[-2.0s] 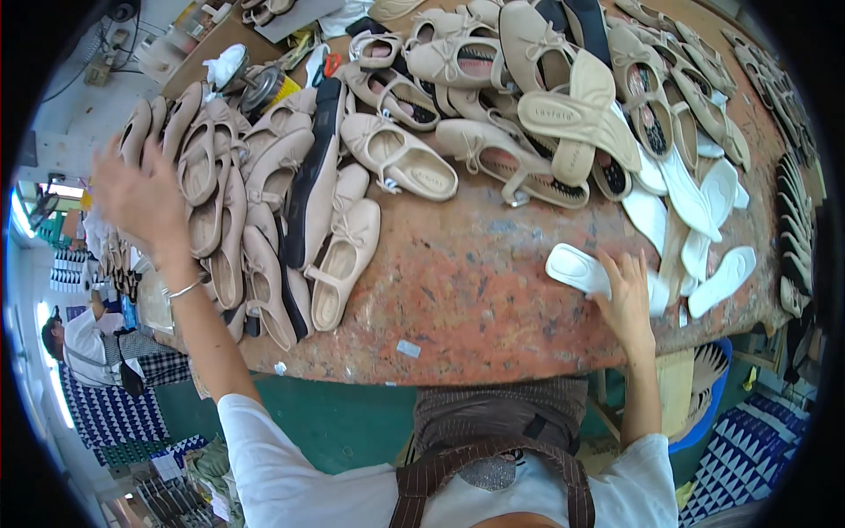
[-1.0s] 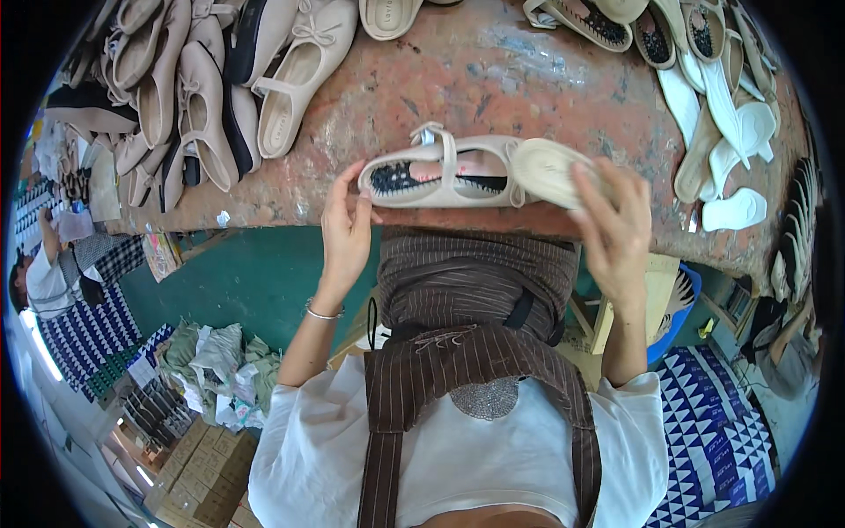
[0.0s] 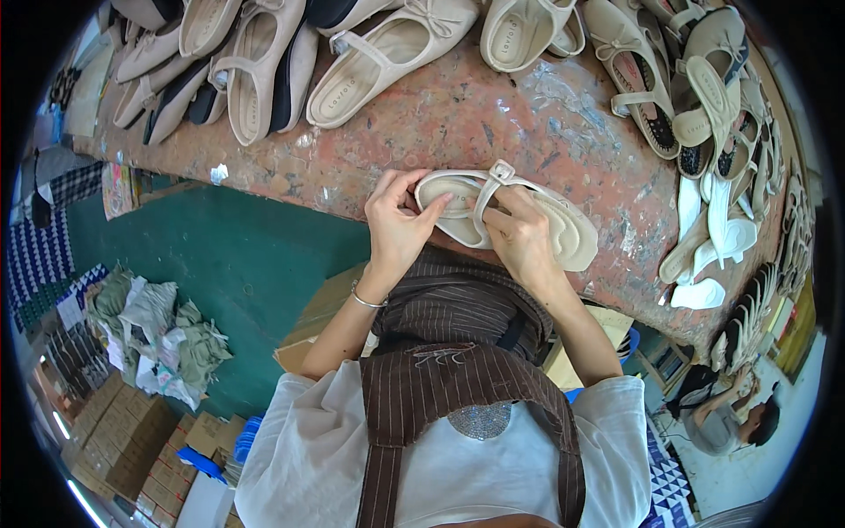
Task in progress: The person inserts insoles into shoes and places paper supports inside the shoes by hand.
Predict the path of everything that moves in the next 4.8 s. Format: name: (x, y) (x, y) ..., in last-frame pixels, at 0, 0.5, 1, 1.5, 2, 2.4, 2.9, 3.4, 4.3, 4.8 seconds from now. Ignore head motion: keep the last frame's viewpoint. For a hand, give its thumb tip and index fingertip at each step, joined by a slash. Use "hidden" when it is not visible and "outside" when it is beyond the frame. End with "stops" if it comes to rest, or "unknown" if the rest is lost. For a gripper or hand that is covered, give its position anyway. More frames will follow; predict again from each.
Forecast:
beige strap shoe with bow: (524, 32) (524, 32) (524, 32) (524, 32) (524, 32) (524, 32) (524, 32) (524, 32) outside hidden
beige strap shoe with bow: (491, 211) (492, 215) (508, 191) (533, 182) (529, 178) (527, 179) (528, 178) (537, 177) (558, 33) hidden
beige insole with white underside: (515, 218) (522, 225) (523, 198) (528, 236) (527, 199) (545, 189) (542, 183) (538, 176) (529, 34) hidden
beige insole with white underside: (710, 95) (710, 95) (710, 95) (710, 95) (710, 95) (710, 95) (710, 95) (710, 95) (754, 194) hidden
left hand: (442, 196)/(427, 174) (431, 184)/(429, 181) (436, 188)/(431, 189) (502, 292)/(520, 251) (497, 285)/(509, 252) (498, 285)/(512, 254) (510, 281)/(514, 250) (538, 139)/(522, 143) outside unknown
right hand: (486, 220)/(474, 208) (483, 234)/(443, 206) (538, 222)/(526, 211) (528, 270)/(532, 254) (528, 215)/(545, 178) (525, 229)/(542, 186) (521, 186)/(525, 180) (690, 197)/(700, 178) (755, 203)/(762, 213) (668, 153)/(699, 132)

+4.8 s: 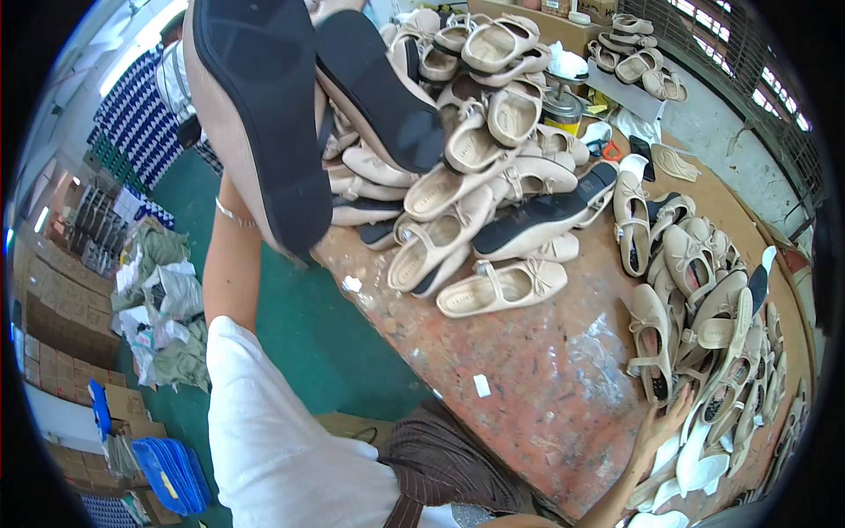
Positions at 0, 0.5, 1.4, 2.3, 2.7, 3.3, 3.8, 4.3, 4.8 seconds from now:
beige strap shoe with bow: (376, 90) (440, 12) hidden hidden hidden hidden hidden hidden hidden
beige strap shoe with bow: (257, 119) (445, 39) hidden hidden hidden hidden hidden hidden hidden
beige strap shoe with bow: (650, 343) (650, 343) (650, 343) (650, 343) (649, 345) (560, 412) (504, 406) (511, 397) (509, 401)
beige insole with white underside: hidden hidden (724, 332) outside (608, 482) (623, 495) (548, 438) (524, 407) (527, 414)
beige insole with white underside: hidden hidden (705, 349) (594, 414) (637, 429) stops
beige insole with white underside: hidden hidden hidden (622, 466) (619, 484) stops
left hand: (311, 155)/(323, 117) (433, 23)/(438, 19) (395, 28)/(396, 6) (588, 434)/(599, 418) (662, 366)/(660, 337) (527, 434)/(535, 424) (463, 392)/(462, 369) (487, 381)/(482, 354) (485, 367)/(483, 358)
right hand: (659, 403)/(688, 384) (691, 419)/(706, 407) (721, 365)/(733, 352) outside (623, 483)/(626, 461) (640, 503)/(642, 473) (534, 440)/(533, 425) (509, 406)/(507, 397) (497, 413)/(486, 385)

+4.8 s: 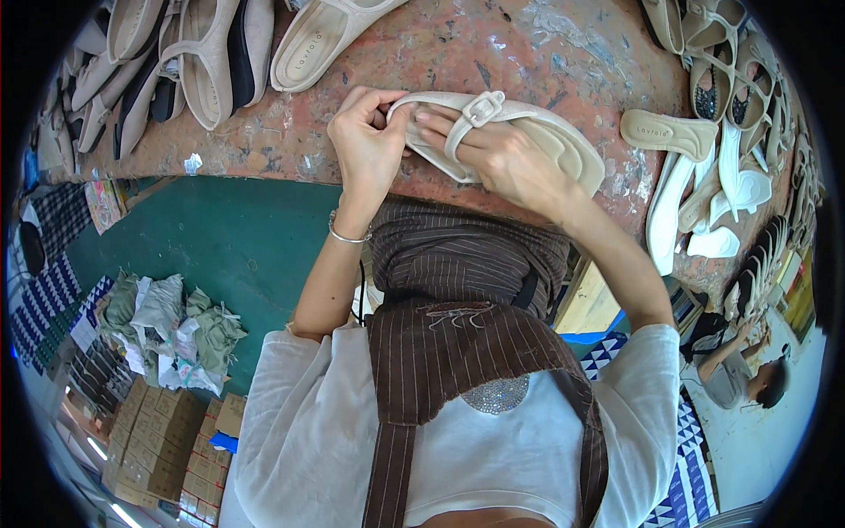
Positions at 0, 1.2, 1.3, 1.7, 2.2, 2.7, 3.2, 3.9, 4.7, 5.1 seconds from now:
beige strap shoe with bow: (478, 135) (526, 119) (526, 120) (530, 113) (523, 109) outside hidden hidden hidden hidden
beige insole with white underside: (515, 145) (525, 133) (522, 119) hidden hidden hidden hidden hidden hidden hidden
beige insole with white underside: (668, 135) (668, 135) (668, 135) (668, 135) (668, 135) (666, 130) (797, 227) (772, 231) (756, 204) (716, 301)
beige insole with white underside: (667, 214) (667, 214) (667, 214) (667, 214) (667, 214) (667, 214) (736, 158) (716, 182) (687, 169) (655, 106)
beige insole with white underside: hidden hidden hidden hidden hidden hidden (694, 128) (684, 150) (647, 168) (632, 188)
left hand: (414, 109)/(403, 99) (495, 230)/(510, 194) (493, 227)/(510, 192) (496, 223)/(514, 189) (495, 220)/(505, 187) (430, 44)/(424, 25) unknown
right hand: (472, 161)/(431, 133) (526, 157)/(533, 125) (531, 139)/(537, 115) (531, 135)/(552, 95) (529, 117)/(534, 104) (647, 148)/(659, 101) (786, 206)/(797, 223) (769, 230)/(772, 220) (741, 189)/(759, 182) (760, 314)/(762, 277)

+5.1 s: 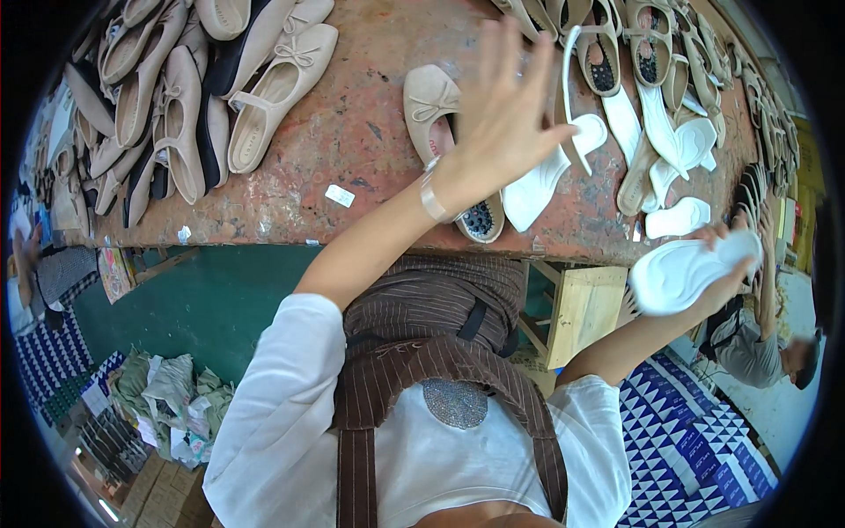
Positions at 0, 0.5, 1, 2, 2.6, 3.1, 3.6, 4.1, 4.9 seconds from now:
beige strap shoe with bow: (449, 152) (402, 170) (366, 183) (350, 184) (356, 187) (373, 161) (398, 141) (398, 139) (369, 126)
beige insole with white underside: (693, 271) (507, 296) (414, 183) (351, 181) (369, 179) (373, 160) (394, 172) (384, 154) (368, 126)
left hand: (570, 130)/(545, 35) (350, 168)/(380, 147) (319, 204)/(287, 187) (322, 190)/(302, 176) (302, 184)/(301, 180) (344, 224)/(333, 228) (422, 243)/(410, 199) (419, 234)/(410, 198) (388, 228)/(381, 192)
right hand: (746, 256)/(733, 217) (537, 270)/(486, 258) (411, 199)/(394, 188) (365, 191)/(353, 183) (358, 201)/(326, 195) (422, 104)/(418, 67) (396, 206)/(391, 169) (401, 147)/(401, 129) (379, 193)/(340, 168)

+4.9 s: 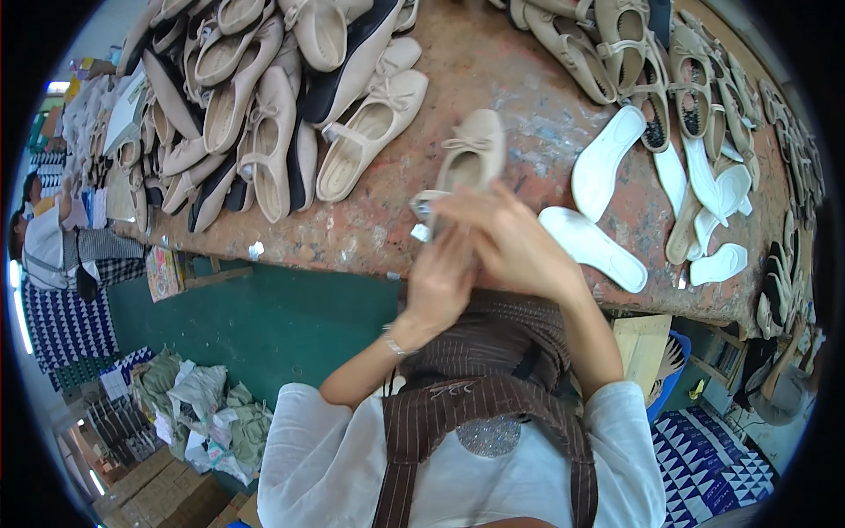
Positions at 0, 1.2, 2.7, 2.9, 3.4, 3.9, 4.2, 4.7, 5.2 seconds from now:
beige strap shoe with bow: (465, 172) (318, 105) stops
beige strap shoe with bow: (570, 55) (570, 55) (479, 225) (476, 222) (467, 224) (471, 227) (474, 228) (521, 221) (516, 204)
beige insole with white underside: (463, 172) (323, 141) stops
beige insole with white underside: (594, 248) (593, 249) (574, 213) (555, 232) (481, 220) (492, 223) (486, 223) (524, 221) (518, 231)
left hand: (468, 268)/(467, 234) (550, 103)/(539, 67) (427, 242)/(397, 216) (437, 230)/(404, 205) (437, 230)/(413, 208) (422, 218)/(419, 212) (418, 215)/(417, 215) (486, 284)/(471, 288) (512, 311)/(515, 272)
right hand: (474, 234)/(442, 206) (582, 270)/(595, 240) (581, 243)/(593, 191) (545, 243)/(528, 224) (473, 235)/(459, 226) (470, 247)/(444, 228) (491, 249)/(454, 226) (546, 164)/(575, 128) (515, 255)/(513, 213)

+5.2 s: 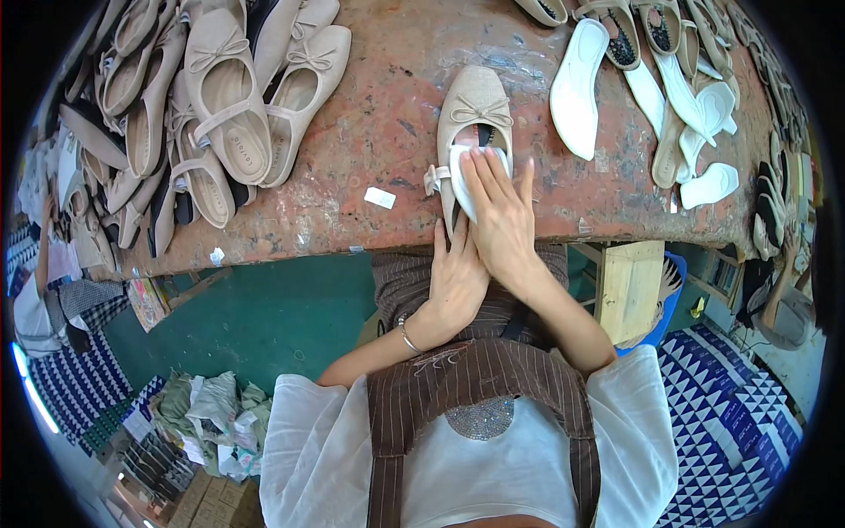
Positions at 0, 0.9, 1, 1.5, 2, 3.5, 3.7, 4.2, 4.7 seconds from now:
beige strap shoe with bow: (473, 145) (479, 145) (480, 143) (478, 140) outside hidden hidden hidden hidden
beige strap shoe with bow: outside outside outside outside outside outside outside (458, 194) (450, 174)
beige insole with white underside: (577, 87) (577, 87) (577, 87) (577, 87) (581, 88) (604, 112) (620, 151) (650, 187) (520, 183)
beige insole with white underside: (478, 176) hidden hidden hidden outside hidden hidden hidden hidden
left hand: (492, 261)/(486, 218) (496, 250)/(491, 217) (494, 253)/(489, 222) (495, 245)/(495, 205) (287, 118)/(258, 115) outside outside (447, 165)/(470, 165) (411, 194)/(369, 171)
right hand: (482, 200)/(470, 156) (482, 159)/(475, 125) (478, 164)/(476, 126) (486, 136)/(491, 141) (603, 105)/(613, 85) (604, 130)/(598, 80) (633, 136)/(616, 113) (690, 180)/(648, 139) (498, 195)/(488, 181)

